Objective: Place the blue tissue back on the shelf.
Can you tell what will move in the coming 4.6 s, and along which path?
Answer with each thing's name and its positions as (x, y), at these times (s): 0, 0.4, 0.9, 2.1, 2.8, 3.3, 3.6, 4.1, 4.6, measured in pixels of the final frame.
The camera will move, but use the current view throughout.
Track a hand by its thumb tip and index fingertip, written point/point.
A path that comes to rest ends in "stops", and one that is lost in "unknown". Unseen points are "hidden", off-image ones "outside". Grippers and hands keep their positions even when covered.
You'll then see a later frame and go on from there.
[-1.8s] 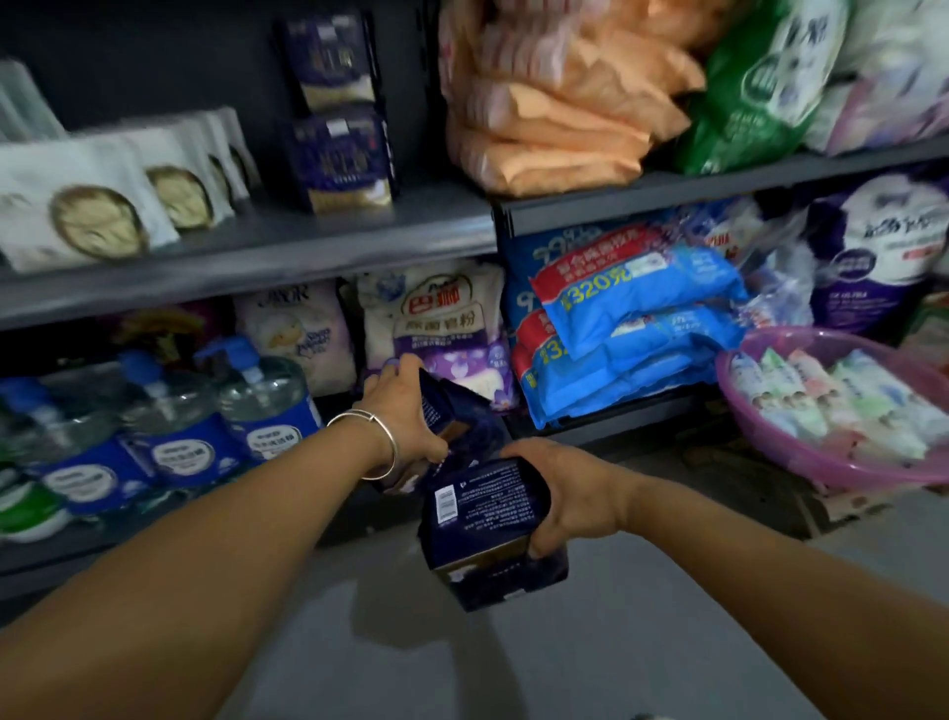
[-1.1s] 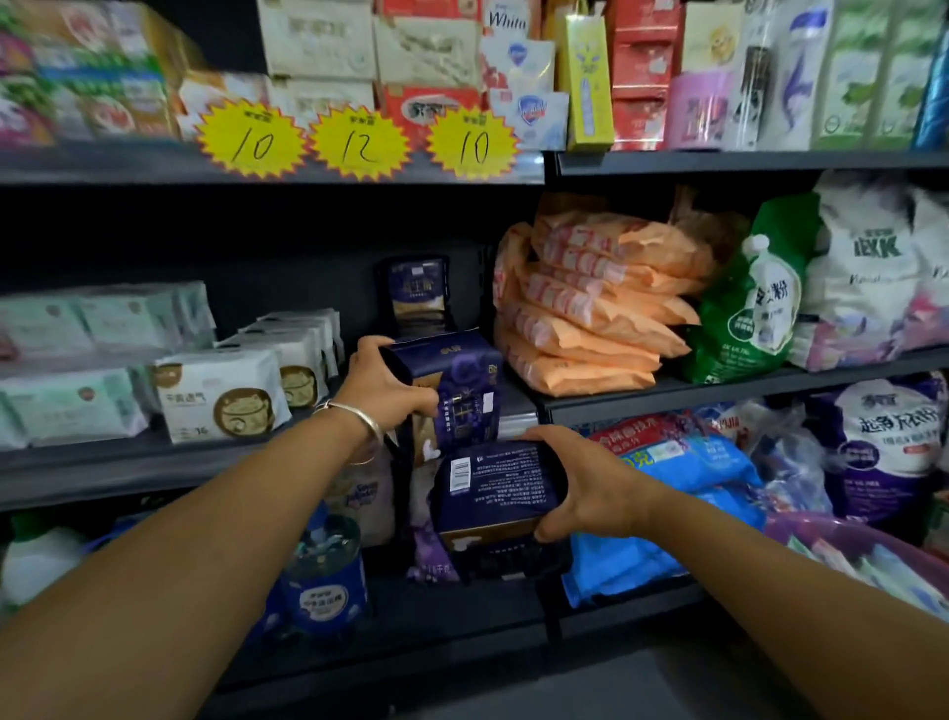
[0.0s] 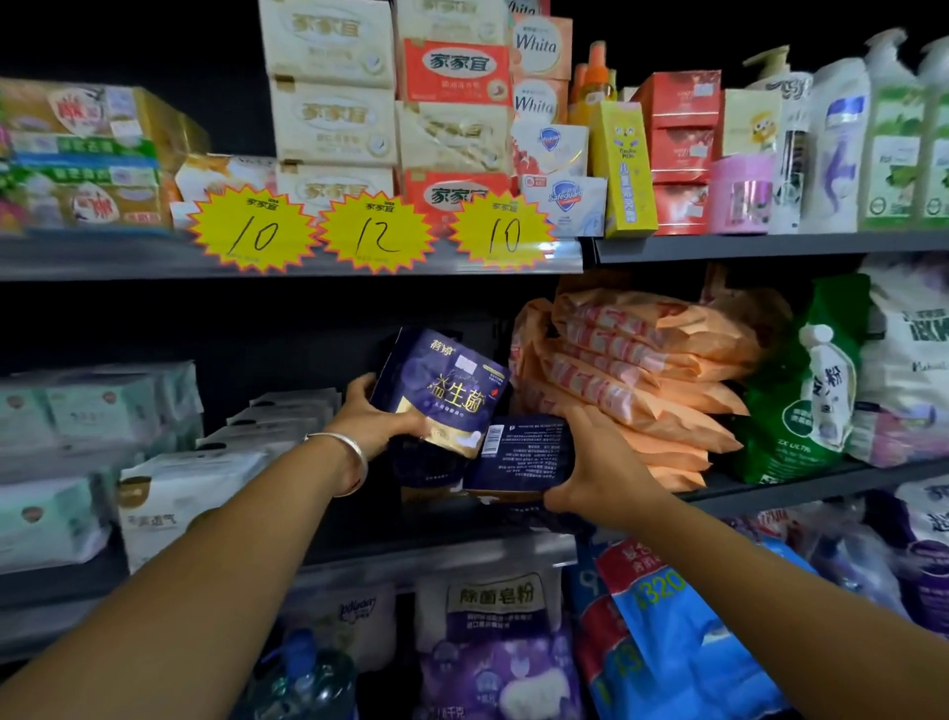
dark blue tissue pack: (440, 392) (445, 419) (443, 464) (448, 489) stops
dark blue tissue pack: (519, 463) (534, 464) (538, 447) (534, 420) (452, 394) (433, 370) (427, 376) (414, 371) (424, 365)
left hand: (434, 441)/(400, 393) (437, 461)/(394, 426) (448, 510)/(403, 473) (440, 439)/(432, 396) (426, 352)/(433, 371) (398, 377)/(405, 351) (397, 391)/(382, 339) (398, 401)/(384, 329) (405, 404)/(393, 321)
right hand: (539, 493)/(549, 415) (551, 492)/(567, 420) (547, 472)/(578, 419) (542, 445)/(566, 382) (470, 437)/(465, 334) (440, 372)/(449, 364) (429, 377)/(444, 341) (422, 389)/(421, 322) (449, 324)/(438, 349)

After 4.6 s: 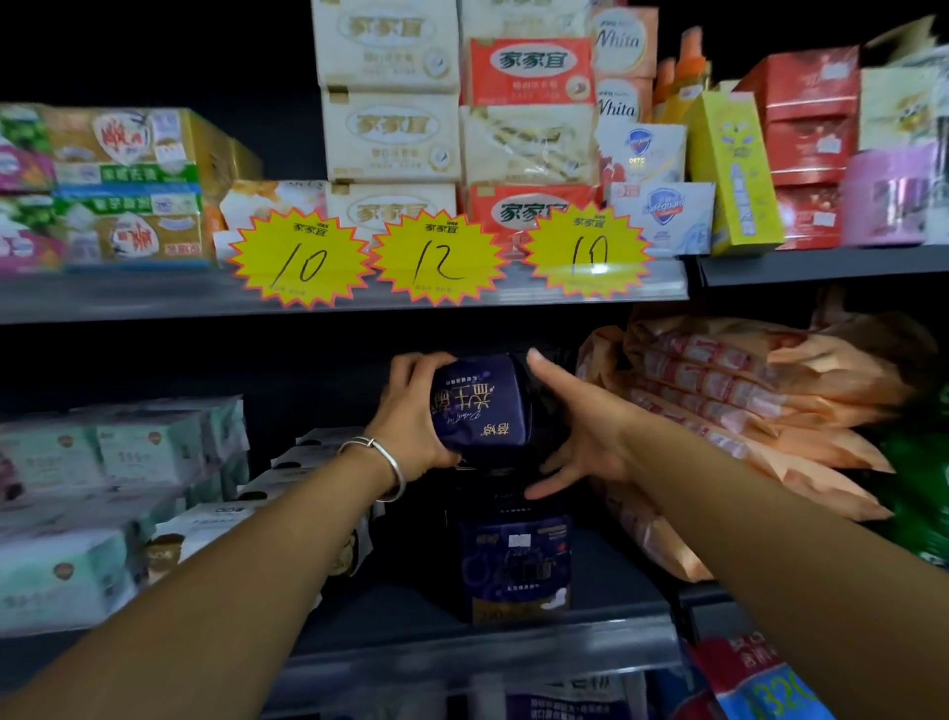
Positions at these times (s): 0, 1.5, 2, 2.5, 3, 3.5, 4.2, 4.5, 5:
dark blue tissue pack: (486, 408) (491, 428) (499, 419) (497, 419) (488, 440) (494, 435) (488, 417) stops
left hand: (465, 456)/(451, 357) (460, 418)/(462, 345) (463, 454)/(445, 423) (444, 461)/(442, 440) (430, 524)/(434, 489) (462, 472)/(460, 446) (467, 432)/(450, 408) (464, 428)/(449, 405) (476, 447)/(441, 406)
right hand: (520, 363)/(504, 391) (497, 445)/(509, 385) (503, 428)/(511, 396) (530, 440)/(539, 424) (520, 498)/(532, 461) (525, 464)/(544, 435) (523, 421)/(521, 372) (527, 412)/(517, 370) (525, 430)/(536, 386)

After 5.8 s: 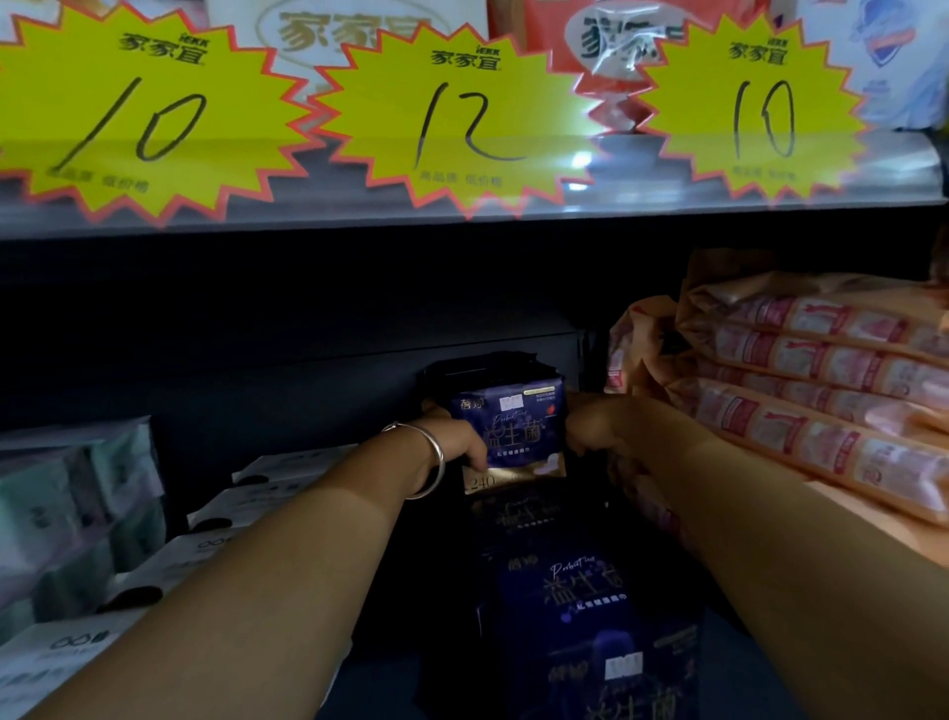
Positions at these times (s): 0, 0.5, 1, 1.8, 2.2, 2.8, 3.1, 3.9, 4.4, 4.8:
white pack with gold cartoon: (52, 661) (52, 661) (52, 661) outside outside (242, 702) (230, 717) (315, 661) stops
left hand: (482, 470)/(446, 424) (523, 479)/(459, 466) (462, 630)/(462, 601) (158, 716)/(229, 554) outside/(12, 620) outside/(147, 666) outside/(58, 609) outside outside outside
right hand: (572, 442)/(538, 417) (571, 429)/(556, 353) (579, 709)/(568, 528) outside/(261, 569) outside/(152, 601) outside/(196, 576) outside/(100, 594) outside outside outside

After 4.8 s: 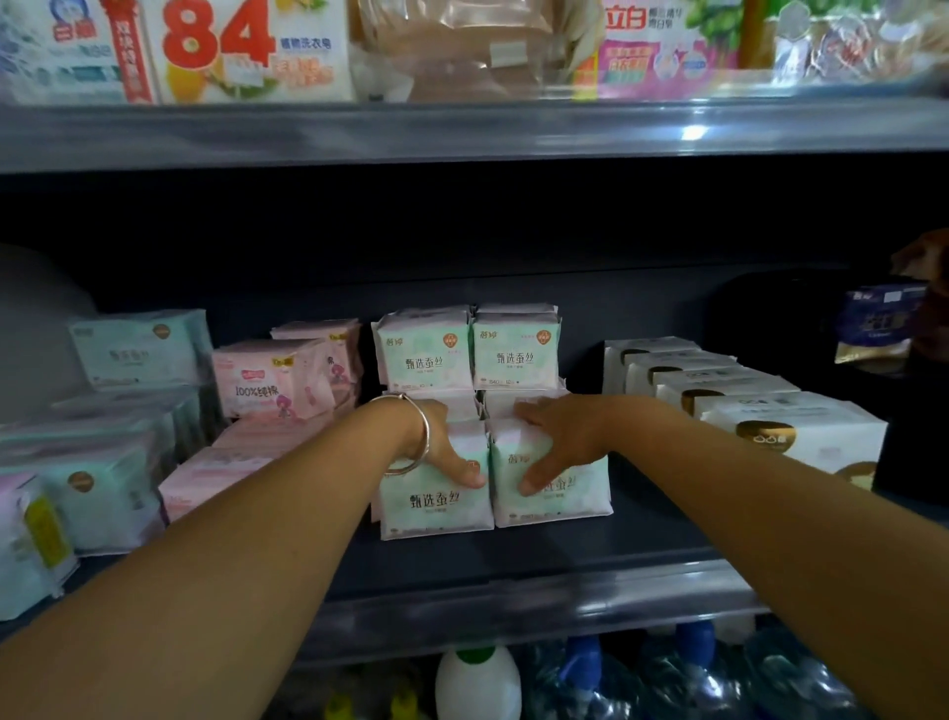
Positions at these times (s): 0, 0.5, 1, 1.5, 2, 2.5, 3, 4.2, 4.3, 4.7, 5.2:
small pink cotton pack: (271, 380) (271, 380) (271, 380) (271, 380) (278, 376) (276, 375) (302, 371) stops
mint green pack with pink end: (30, 542) (30, 542) (30, 542) (30, 542) (30, 542) (30, 542) (30, 542) (30, 542) (30, 542) (30, 542) outside
left hand: (489, 461)/(440, 409) (459, 358)/(440, 337) (443, 376)/(442, 345) (430, 394)/(429, 361) (297, 420)/(291, 384) (228, 405)/(188, 363) (259, 391)/(271, 381) (206, 450)/(227, 452) (192, 436)/(216, 433) outside outside
right hand: (510, 476)/(514, 402) (504, 376)/(509, 341) (516, 378)/(514, 344) (495, 384)/(491, 355) (337, 419)/(353, 398) (276, 400)/(300, 331) (312, 368)/(321, 333) (275, 438)/(299, 445) (273, 433)/(294, 436) (38, 485)/(79, 466) outside

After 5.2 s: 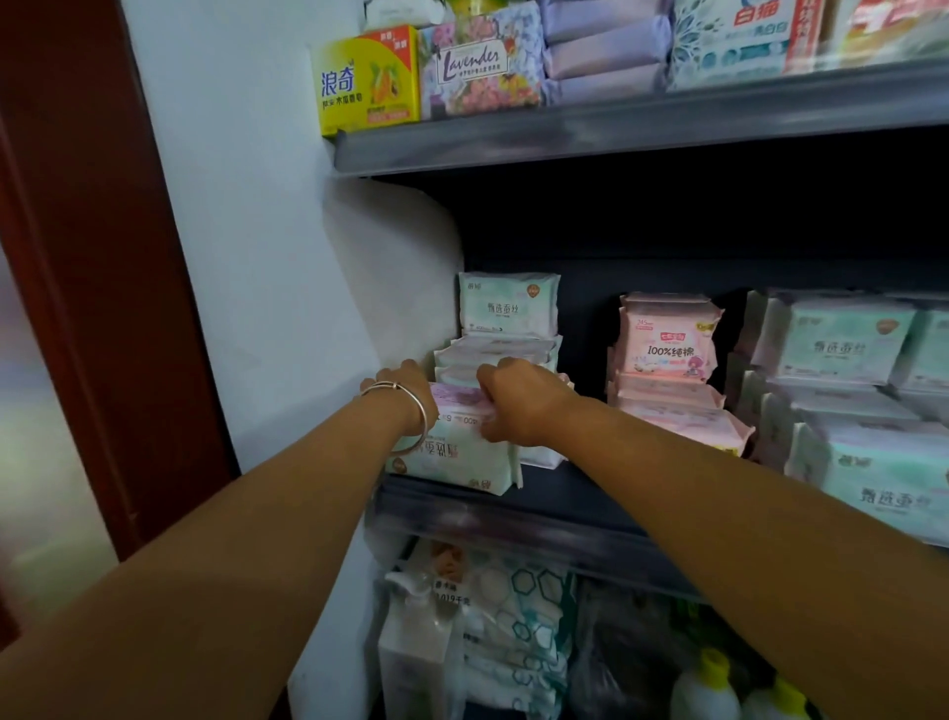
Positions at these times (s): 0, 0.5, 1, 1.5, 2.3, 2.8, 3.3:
mint green pack with pink end: (452, 441) (486, 444) (472, 439) (485, 431) stops
left hand: (417, 410)/(407, 369) (434, 393)/(427, 380) (424, 381)/(430, 384) (426, 386)/(435, 375) (447, 361)/(445, 362) (433, 360)/(429, 367) (444, 369)/(444, 368)
right hand: (485, 425)/(486, 392) (500, 431)/(512, 380) (463, 441)/(488, 408) (490, 441)/(491, 395) (479, 365)/(499, 354) (444, 380)/(478, 363) (452, 423)/(476, 360)

